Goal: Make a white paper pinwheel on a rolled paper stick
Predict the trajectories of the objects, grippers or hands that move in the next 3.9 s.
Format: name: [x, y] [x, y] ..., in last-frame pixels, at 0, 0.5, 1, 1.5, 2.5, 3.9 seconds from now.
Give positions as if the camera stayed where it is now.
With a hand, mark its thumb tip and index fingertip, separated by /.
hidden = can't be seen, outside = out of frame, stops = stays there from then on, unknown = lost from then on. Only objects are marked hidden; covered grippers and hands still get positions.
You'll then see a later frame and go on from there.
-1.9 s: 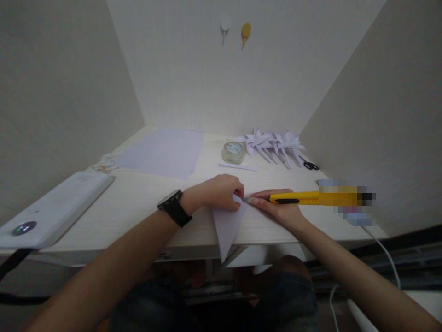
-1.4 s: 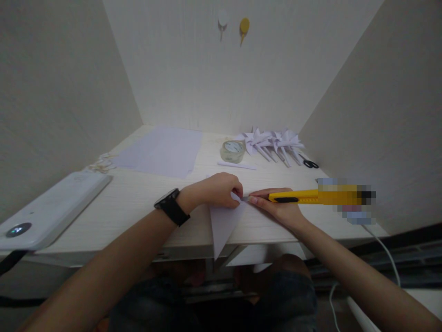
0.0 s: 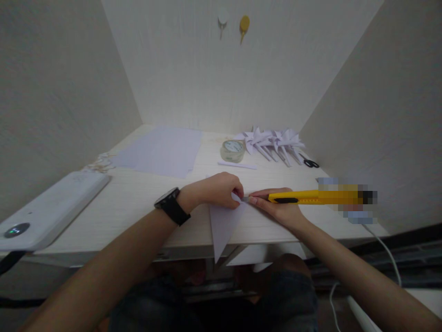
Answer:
yellow utility knife: [311, 197] [310, 197] [312, 203] [313, 203] [313, 205] [321, 208]
right hand: [250, 199]/[248, 199] [250, 199]/[248, 199] [250, 199]/[248, 200] [250, 199]/[248, 201] [250, 199]/[248, 200] [255, 207]/[250, 202]

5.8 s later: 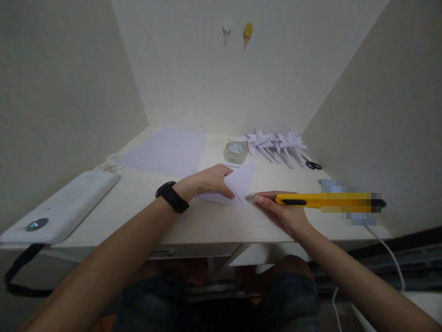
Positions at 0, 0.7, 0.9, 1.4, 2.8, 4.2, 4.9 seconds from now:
yellow utility knife: hidden [309, 198] [309, 197] [318, 210] [319, 216] [322, 223] [322, 223]

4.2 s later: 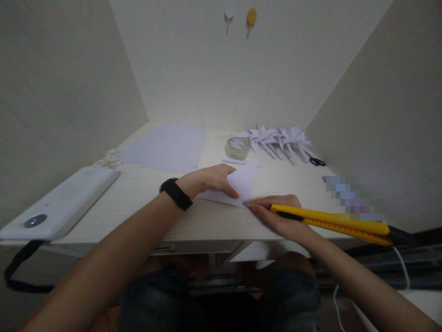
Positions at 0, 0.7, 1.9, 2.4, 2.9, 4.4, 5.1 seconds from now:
folded white paper square: [239, 185] [239, 184] [242, 172] [244, 166] [242, 164] [239, 180] [236, 174]
yellow utility knife: [327, 220] [328, 221] [354, 251] [356, 251] [347, 254] [376, 198] [312, 181]
left hand: [238, 199]/[243, 186] [238, 198]/[243, 185] [244, 187]/[255, 173] [247, 185]/[253, 171] [247, 186]/[252, 174] [232, 192]/[239, 173] [252, 200]/[249, 202]
right hand: [254, 205]/[250, 206] [254, 205]/[250, 207] [266, 205]/[258, 203] [267, 197]/[260, 194] [266, 197]/[258, 192] [286, 182]/[287, 183] [257, 180]/[256, 185]

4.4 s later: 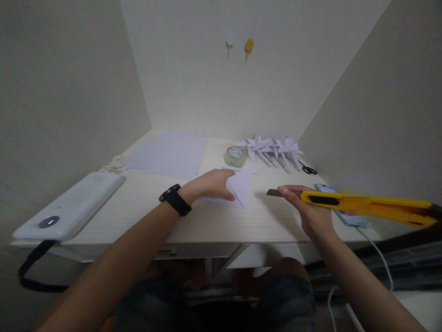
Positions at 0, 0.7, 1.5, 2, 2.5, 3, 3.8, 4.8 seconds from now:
folded white paper square: [238, 186] [238, 181] [238, 181] [238, 181] [238, 181] [246, 191] [238, 191] [241, 195]
yellow utility knife: [356, 204] [308, 189] [278, 215] [280, 181] [275, 177] [278, 180] [284, 187] [284, 187]
small white-tipped pin stick: hidden hidden hidden hidden hidden [247, 167] [243, 178] [246, 181]
left hand: [232, 198]/[237, 180] [250, 204]/[247, 207] [245, 201]/[239, 207] [238, 176]/[236, 171] [246, 195]/[240, 183] [247, 202]/[247, 184] [241, 197]/[235, 185] [237, 215]/[236, 189]
right hand: [280, 189]/[282, 190] [255, 187]/[254, 192] [281, 223]/[271, 208] [276, 185]/[278, 187] [271, 180]/[275, 184] [250, 164]/[248, 169] [244, 187]/[242, 180] [246, 186]/[246, 182]

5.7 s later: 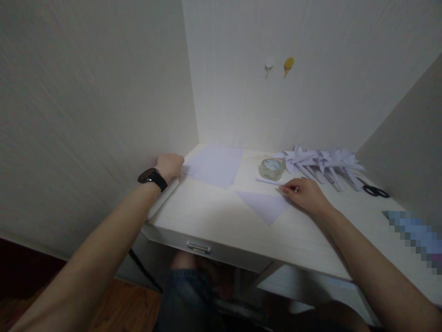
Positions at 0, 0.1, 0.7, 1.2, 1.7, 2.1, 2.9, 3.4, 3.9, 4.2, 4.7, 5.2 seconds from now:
small white-tipped pin stick: [285, 189] [285, 189] [274, 181] [274, 182] [274, 183] [272, 184] [272, 183] [273, 184] [275, 182] [278, 183] [275, 181] [274, 184]
left hand: [180, 169]/[178, 169] [180, 169]/[178, 169] [272, 187]/[266, 177] [275, 182]/[270, 191] [272, 181]/[270, 189] [273, 182]/[271, 188] [271, 179]/[271, 187] [270, 181]/[271, 188] [275, 182]/[271, 187] [280, 183]/[274, 189] [275, 181]/[271, 188] [272, 184]/[268, 189]
right hand: [282, 187]/[282, 192] [282, 187]/[282, 192] [275, 184]/[272, 173] [276, 184]/[273, 183] [274, 184]/[271, 182] [274, 183]/[270, 184] [273, 180]/[273, 182] [274, 183]/[274, 183] [281, 183]/[277, 181] [282, 186]/[283, 185] [275, 184]/[278, 181] [276, 185]/[277, 184]

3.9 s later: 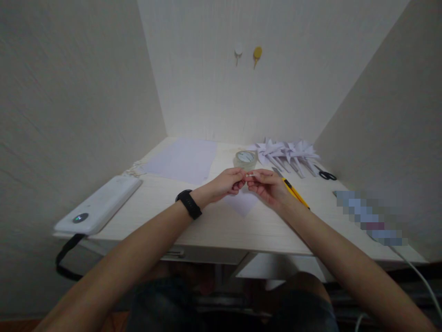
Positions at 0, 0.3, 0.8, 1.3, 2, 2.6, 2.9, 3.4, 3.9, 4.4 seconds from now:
folded white paper square: [242, 202] [242, 202] [242, 202] [242, 202] [242, 202] [242, 202] [242, 202] [252, 197] [248, 202] [249, 197]
left hand: [248, 175]/[244, 181] [252, 176]/[248, 182] [248, 174]/[245, 182] [245, 178]/[241, 183] [244, 173]/[241, 181] [243, 175]/[241, 182] [244, 177]/[242, 183] [256, 206]/[248, 192] [243, 219]/[243, 201] [233, 203]/[231, 208]

